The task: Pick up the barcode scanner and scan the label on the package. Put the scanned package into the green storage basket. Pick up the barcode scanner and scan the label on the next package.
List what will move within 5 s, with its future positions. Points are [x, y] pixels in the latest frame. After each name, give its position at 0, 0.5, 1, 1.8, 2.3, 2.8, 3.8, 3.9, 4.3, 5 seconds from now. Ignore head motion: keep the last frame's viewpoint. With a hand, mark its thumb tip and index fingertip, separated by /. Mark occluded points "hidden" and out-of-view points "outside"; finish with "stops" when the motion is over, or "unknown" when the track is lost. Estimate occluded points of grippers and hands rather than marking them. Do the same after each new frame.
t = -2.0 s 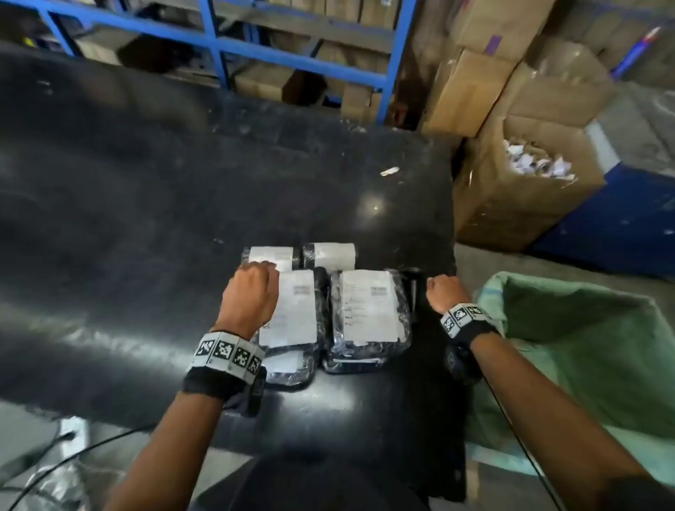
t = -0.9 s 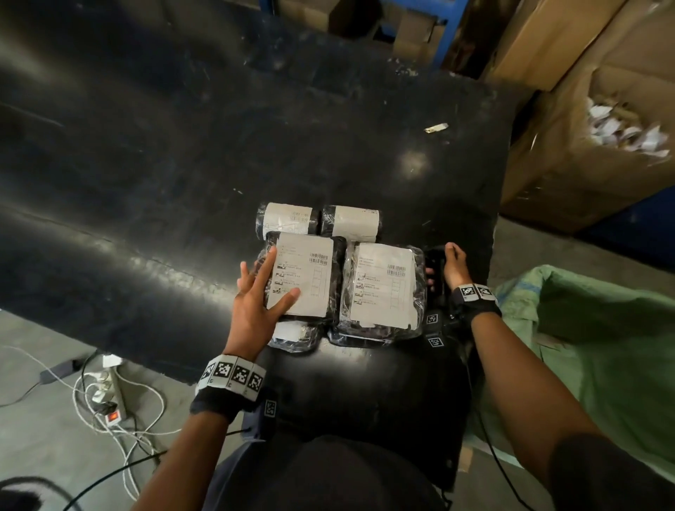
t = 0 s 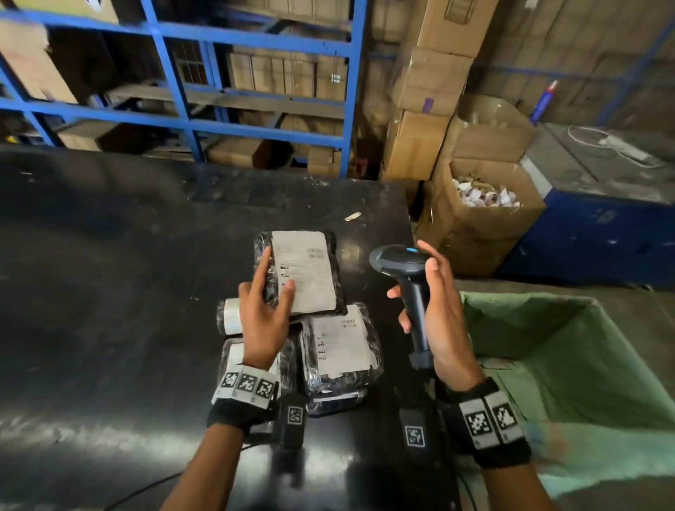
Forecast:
black barcode scanner: [409, 293] [436, 283] [415, 344] [394, 423] [394, 423] [394, 423] [394, 423] [394, 423] [394, 423] [403, 424]
flat black package with white label: [301, 273] [343, 254] [335, 268] [409, 282] [505, 309] [509, 361] [468, 364] [473, 370] stops
left hand: [292, 283]/[266, 252] [341, 270]/[311, 238] [327, 282]/[300, 252] [395, 288]/[376, 258] [490, 309]/[466, 280] [492, 340]/[467, 315] [473, 350]/[460, 314] [467, 334]/[452, 306] [353, 334]/[326, 305] [347, 359]/[309, 326]
right hand: [431, 261]/[419, 241] [467, 245]/[446, 226] [424, 336]/[426, 324] [455, 316]/[459, 293] [526, 322]/[527, 298] [515, 345]/[511, 335] [478, 347]/[482, 354] [484, 332]/[485, 338] [417, 356]/[418, 348] [391, 418]/[407, 391]

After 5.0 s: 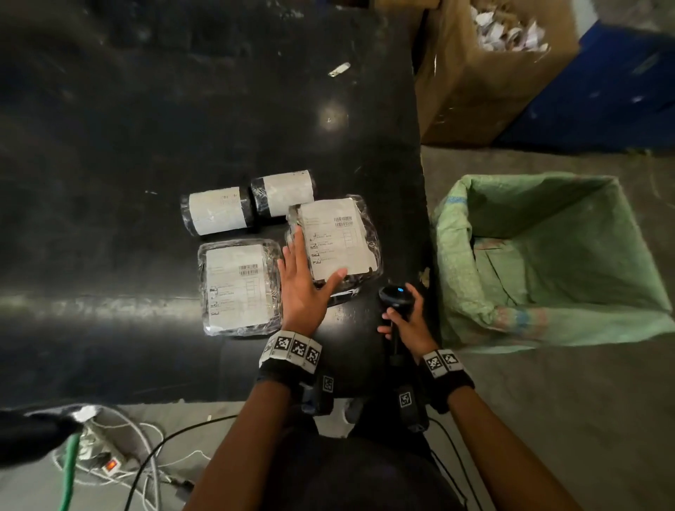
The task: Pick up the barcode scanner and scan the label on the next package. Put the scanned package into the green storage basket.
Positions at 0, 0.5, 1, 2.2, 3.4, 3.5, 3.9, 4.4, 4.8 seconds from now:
black barcode scanner: [397, 314] [406, 309] [468, 254] [404, 293] [401, 286] stops
flat black package with white label: [335, 239] [341, 232] [345, 223] [337, 231] [505, 206] [534, 208] [542, 241] [505, 246] [498, 260]
left hand: [344, 268]/[297, 231] [347, 235]/[311, 211] [347, 239]/[315, 210] [333, 248]/[304, 219] [490, 214]/[469, 172] [515, 215]/[497, 175] [495, 248]/[479, 211] [475, 247]/[465, 209] [490, 249]/[473, 216]
right hand: [387, 313]/[403, 286] [399, 305]/[409, 284] [505, 218]/[479, 201] [413, 268]/[413, 263] [523, 218]/[534, 187] [553, 219]/[564, 190] [555, 231]/[555, 215] [513, 247]/[516, 230] [501, 268]/[509, 251]

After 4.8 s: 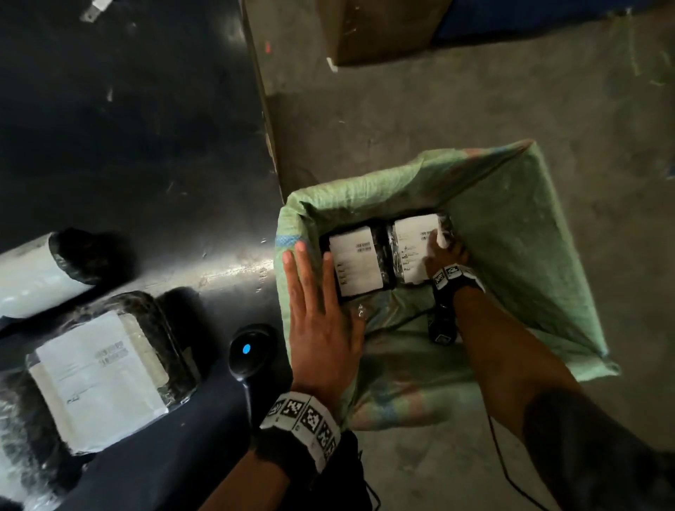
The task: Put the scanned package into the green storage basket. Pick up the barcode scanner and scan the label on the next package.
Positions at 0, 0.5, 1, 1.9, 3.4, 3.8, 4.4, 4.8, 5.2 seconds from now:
black barcode scanner: [255, 369] [255, 369] [255, 369] [259, 372] outside outside outside [249, 374] [252, 362]
flat black package with white label: [23, 443] [23, 443] [23, 443] [0, 445] outside outside outside outside outside
left hand: [357, 304]/[325, 257] [296, 300]/[285, 249] outside outside outside outside outside outside outside
right hand: [423, 257]/[433, 230] [381, 227]/[380, 206] [185, 390]/[223, 317] [229, 372]/[255, 327] outside outside outside [183, 386]/[209, 367] [210, 368]/[235, 330]

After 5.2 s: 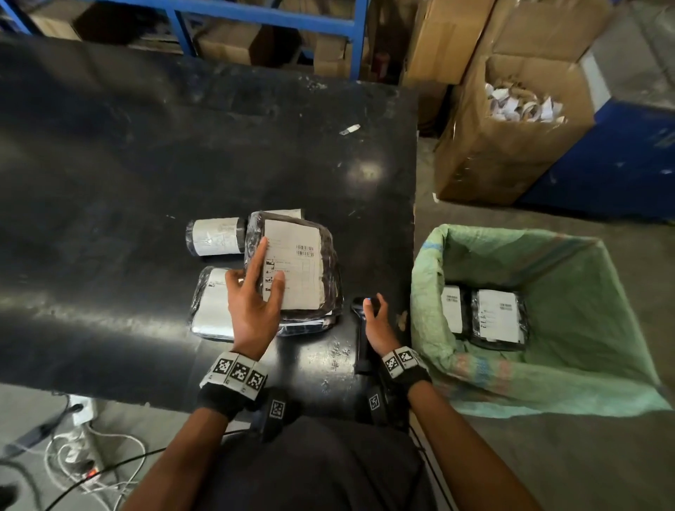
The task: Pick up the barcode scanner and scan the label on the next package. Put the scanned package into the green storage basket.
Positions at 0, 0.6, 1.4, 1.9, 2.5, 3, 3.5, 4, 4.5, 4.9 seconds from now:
black barcode scanner: [361, 333] [359, 333] [359, 333] [359, 333] [359, 333] [370, 329] [373, 320] [400, 296] [395, 287] [381, 321]
flat black package with white label: [292, 264] [404, 255] [466, 294] [447, 304] [453, 303] stops
flat black package with white label: [309, 325] [309, 325] [309, 325] [309, 325] [309, 325] [281, 267] [291, 270] [317, 282] [326, 271] [305, 276]
left hand: [279, 272]/[259, 241] [387, 258]/[369, 227] [452, 298]/[440, 265] [451, 294]/[441, 264] [315, 287]/[287, 258] [306, 298]/[283, 269] [318, 292]/[296, 259] [318, 293]/[291, 263] [325, 281]/[295, 250] [303, 287]/[275, 257]
right hand: [363, 299]/[375, 292] [428, 266]/[440, 238] [480, 285]/[482, 273] [455, 309]/[463, 295] [372, 298]/[387, 284] [366, 303]/[379, 297] [373, 292]/[375, 293] [414, 264]/[403, 248] [411, 255]/[397, 237] [380, 296]/[381, 295]

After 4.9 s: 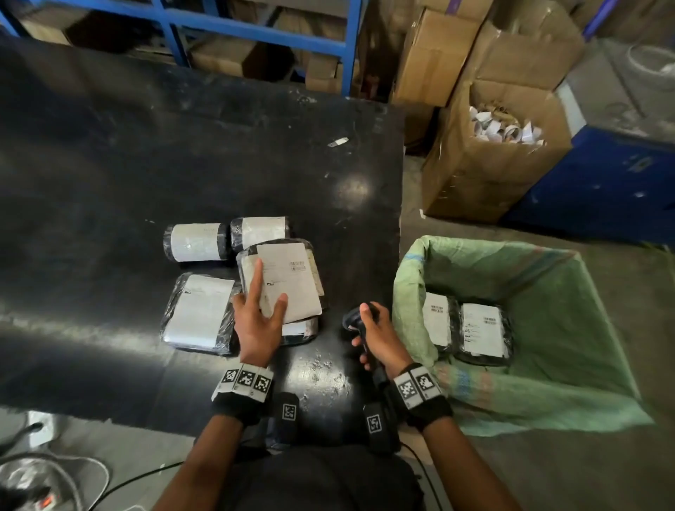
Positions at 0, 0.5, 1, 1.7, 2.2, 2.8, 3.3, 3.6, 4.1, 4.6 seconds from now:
black barcode scanner: [364, 333] [339, 336] [338, 340] [338, 340] [338, 340] [338, 340] [338, 340] [338, 340] [345, 333] [345, 331]
flat black package with white label: [283, 280] [288, 284] [361, 283] [509, 315] [485, 315] [482, 322] [489, 329] stops
left hand: [283, 294]/[255, 262] [287, 298]/[259, 264] [352, 298]/[336, 257] [445, 306]/[423, 272] [423, 313]/[415, 274] [429, 312]/[420, 273] [356, 273]/[354, 255] [218, 304]/[199, 283] [208, 328]/[174, 288] [207, 323]/[167, 292]
right hand: [362, 304]/[364, 305] [345, 310]/[359, 301] [380, 296]/[393, 263] [527, 311]/[529, 292] [499, 316]/[504, 298] [498, 326]/[507, 311] [421, 265]/[420, 259] [356, 303]/[363, 288] [338, 313]/[351, 296] [336, 307]/[350, 295]

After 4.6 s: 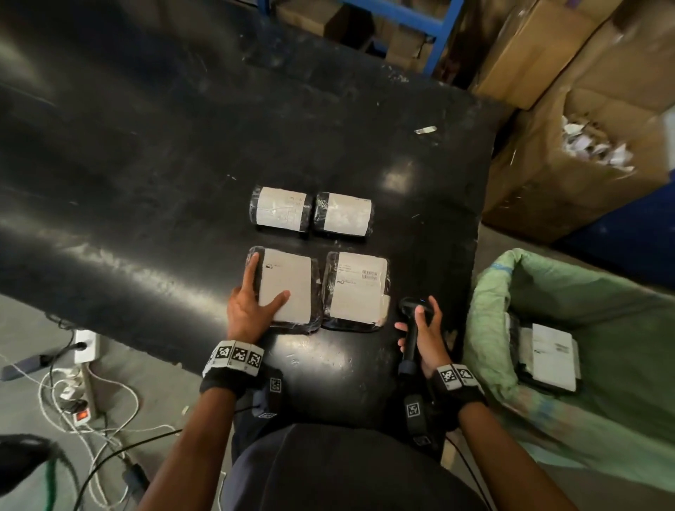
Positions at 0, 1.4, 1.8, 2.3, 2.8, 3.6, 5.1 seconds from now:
black barcode scanner: [411, 329] [464, 305] [423, 339] [403, 336] [403, 336] [403, 336] [407, 329]
flat black package with white label: [285, 288] [371, 269] [344, 284] [367, 288] [485, 294] [548, 322] [520, 326]
left hand: [287, 294]/[254, 255] [365, 279]/[341, 238] [339, 296]/[307, 258] [358, 297]/[331, 256] [466, 296]/[447, 249] [528, 337]/[516, 299] [363, 311]/[332, 271]
right hand: [417, 305]/[428, 295] [502, 276]/[477, 251] [427, 312]/[428, 313] [432, 306]/[444, 286] [501, 308]/[517, 275] [560, 316]/[561, 306] [409, 317]/[428, 302]

